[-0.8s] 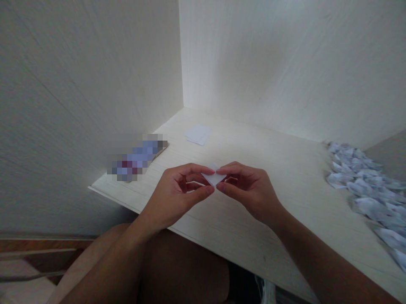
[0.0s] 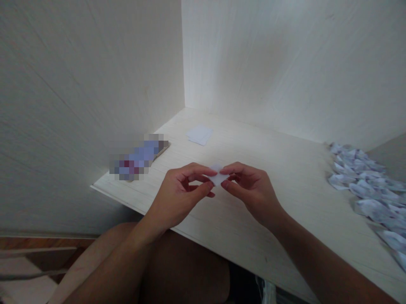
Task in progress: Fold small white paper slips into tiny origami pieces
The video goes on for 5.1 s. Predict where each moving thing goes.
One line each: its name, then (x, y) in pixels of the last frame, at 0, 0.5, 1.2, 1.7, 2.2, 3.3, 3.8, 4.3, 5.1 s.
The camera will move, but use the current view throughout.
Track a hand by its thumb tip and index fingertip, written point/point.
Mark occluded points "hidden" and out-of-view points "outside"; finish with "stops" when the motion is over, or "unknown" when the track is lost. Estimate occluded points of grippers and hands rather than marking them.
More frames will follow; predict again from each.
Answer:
left hand: (218, 183)/(218, 175) (219, 183)/(216, 174) (218, 185)/(220, 179) (218, 185)/(219, 184) (218, 179)/(215, 175) (215, 176)/(211, 175) (212, 182)/(212, 174) (221, 181)/(210, 176) (222, 181)/(209, 179)
right hand: (220, 181)/(219, 174) (223, 179)/(220, 176) (219, 183)/(215, 180) (219, 184)/(219, 184) (217, 179)/(226, 177) (220, 179)/(223, 184) (220, 177)/(222, 182) (216, 185)/(225, 176) (212, 182)/(216, 177)

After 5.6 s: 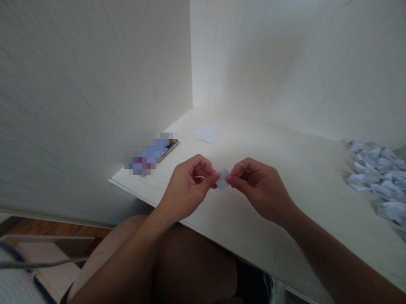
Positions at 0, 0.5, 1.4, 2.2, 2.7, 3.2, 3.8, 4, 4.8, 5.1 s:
small folded white paper slip: (223, 179) (221, 176) (226, 172) (226, 170) (225, 171) (226, 173) (227, 175) (228, 174) (226, 174) (223, 177)
left hand: (225, 175)/(212, 175) (225, 182)/(224, 174) (225, 175)/(227, 166) (226, 171)/(226, 166) (224, 171)/(229, 170) (225, 171)/(230, 173) (226, 174)/(231, 175) (227, 174)/(232, 173) (229, 174)/(229, 177) (227, 177)/(229, 179)
right hand: (222, 176)/(232, 178) (222, 180)/(220, 175) (229, 173)/(227, 173) (226, 171)/(228, 173) (227, 172)/(227, 175) (230, 172)/(227, 172) (231, 172)/(228, 176) (233, 170)/(230, 176) (232, 172)/(229, 179) (227, 175)/(226, 181)

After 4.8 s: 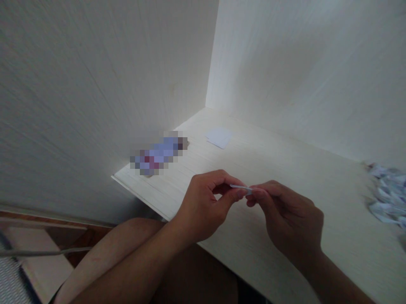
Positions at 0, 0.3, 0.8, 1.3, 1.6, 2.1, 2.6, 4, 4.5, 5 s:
small folded white paper slip: (245, 189) (241, 192) (244, 195) (246, 197) (247, 193) (245, 188) (247, 184) (253, 188) (249, 189) (250, 197)
left hand: (249, 189)/(248, 192) (246, 193)/(248, 195) (246, 195)/(249, 198) (245, 202)/(256, 194) (246, 195)/(250, 187) (246, 184)/(247, 177) (248, 178)/(244, 178) (252, 189)/(250, 180) (250, 192)/(248, 182) (249, 202)/(248, 188)
right hand: (252, 187)/(248, 195) (246, 190)/(243, 197) (246, 193)/(245, 203) (250, 191)/(255, 208) (249, 196)/(245, 188) (250, 185)/(243, 188) (252, 181)/(244, 187) (260, 185)/(257, 183) (258, 189)/(255, 184) (258, 205)/(254, 188)

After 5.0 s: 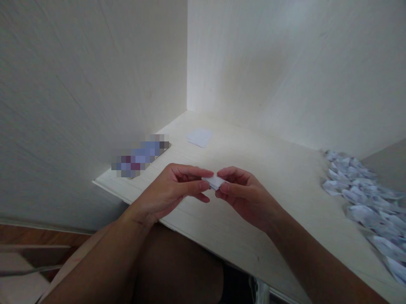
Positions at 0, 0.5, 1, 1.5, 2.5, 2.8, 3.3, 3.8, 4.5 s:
small folded white paper slip: (214, 182) (210, 184) (210, 191) (208, 189) (207, 188) (209, 186) (210, 182) (214, 178) (213, 180)
left hand: (212, 185)/(213, 174) (210, 188)/(210, 176) (209, 197)/(209, 187) (208, 192)/(207, 186) (210, 192)/(207, 187) (217, 188)/(209, 185) (211, 181)/(209, 178) (217, 175)/(210, 168) (222, 182)/(213, 168)
right hand: (219, 186)/(219, 174) (215, 189)/(216, 176) (214, 198)/(214, 189) (210, 189)/(209, 185) (206, 188)/(206, 185) (210, 185)/(208, 183) (213, 181)/(209, 179) (219, 176)/(214, 173) (217, 176)/(215, 173)

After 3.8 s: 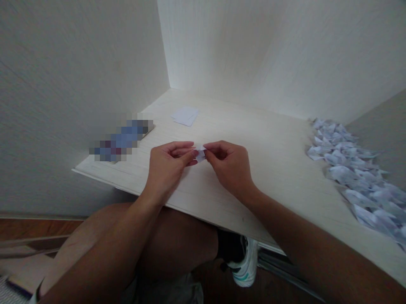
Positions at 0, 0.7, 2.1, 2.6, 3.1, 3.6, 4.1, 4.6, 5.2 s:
small folded white paper slip: (200, 153) (199, 155) (209, 144) (212, 146) (206, 151) (206, 148) (205, 156) (202, 160) (195, 153)
left hand: (202, 149)/(195, 144) (206, 155)/(197, 143) (205, 147)/(206, 141) (207, 148)/(213, 145) (203, 144)/(205, 143) (204, 144)/(206, 141) (202, 148)/(208, 143) (199, 153)/(209, 150) (184, 152)/(191, 152)
right hand: (204, 150)/(200, 149) (203, 151)/(201, 148) (209, 143)/(209, 143) (207, 144)/(207, 142) (207, 146)/(201, 146) (205, 146)/(202, 153) (204, 150)/(201, 157) (205, 154)/(199, 160) (197, 162)/(196, 155)

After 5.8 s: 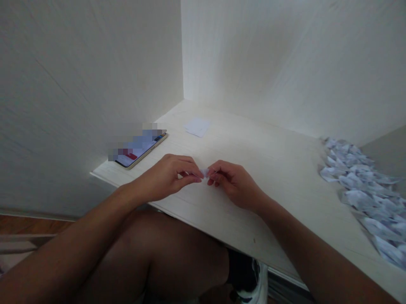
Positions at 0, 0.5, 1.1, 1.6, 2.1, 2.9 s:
small folded white paper slip: (206, 174) (205, 170) (203, 174) (201, 172) (205, 172) (231, 215)
left hand: (200, 177)/(204, 180) (198, 170)/(202, 175) (195, 174)/(199, 178) (200, 175)/(199, 176) (198, 175)/(192, 172) (234, 230)/(234, 210)
right hand: (211, 174)/(207, 178) (213, 170)/(209, 177) (212, 174)/(208, 182) (206, 174)/(207, 179) (205, 174)/(210, 179) (238, 220)/(238, 223)

